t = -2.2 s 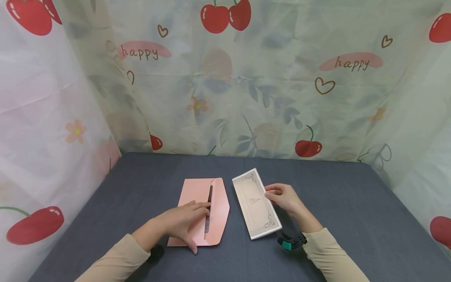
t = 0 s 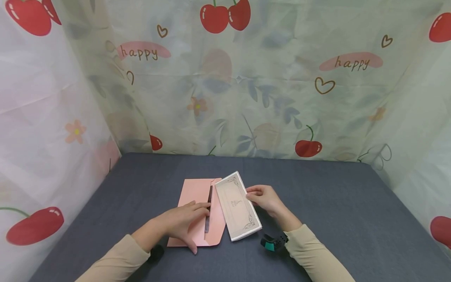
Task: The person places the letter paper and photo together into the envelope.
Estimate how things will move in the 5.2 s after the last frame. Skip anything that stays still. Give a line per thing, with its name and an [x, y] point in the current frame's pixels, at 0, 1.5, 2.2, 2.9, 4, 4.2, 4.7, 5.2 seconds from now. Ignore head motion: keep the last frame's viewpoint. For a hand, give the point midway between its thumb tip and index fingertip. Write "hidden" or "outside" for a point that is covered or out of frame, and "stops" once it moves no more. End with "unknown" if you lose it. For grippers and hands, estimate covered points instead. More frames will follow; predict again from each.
cream letter paper with photo: [237, 206] [229, 205] [227, 206] [226, 205] [224, 205] [224, 205] [222, 206] [220, 207]
right hand: [246, 192] [238, 191] [237, 194] [235, 193] [235, 193] [234, 193] [233, 195] [230, 197]

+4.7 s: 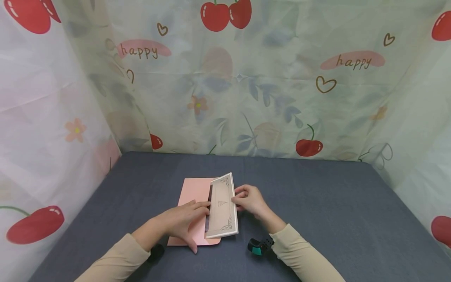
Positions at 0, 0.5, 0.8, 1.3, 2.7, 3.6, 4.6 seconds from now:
cream letter paper with photo: [223, 205] [221, 206] [219, 207] [218, 208] [216, 208] stops
right hand: [233, 194] [230, 196] [229, 197] [227, 197] [225, 196] [222, 196] [220, 197]

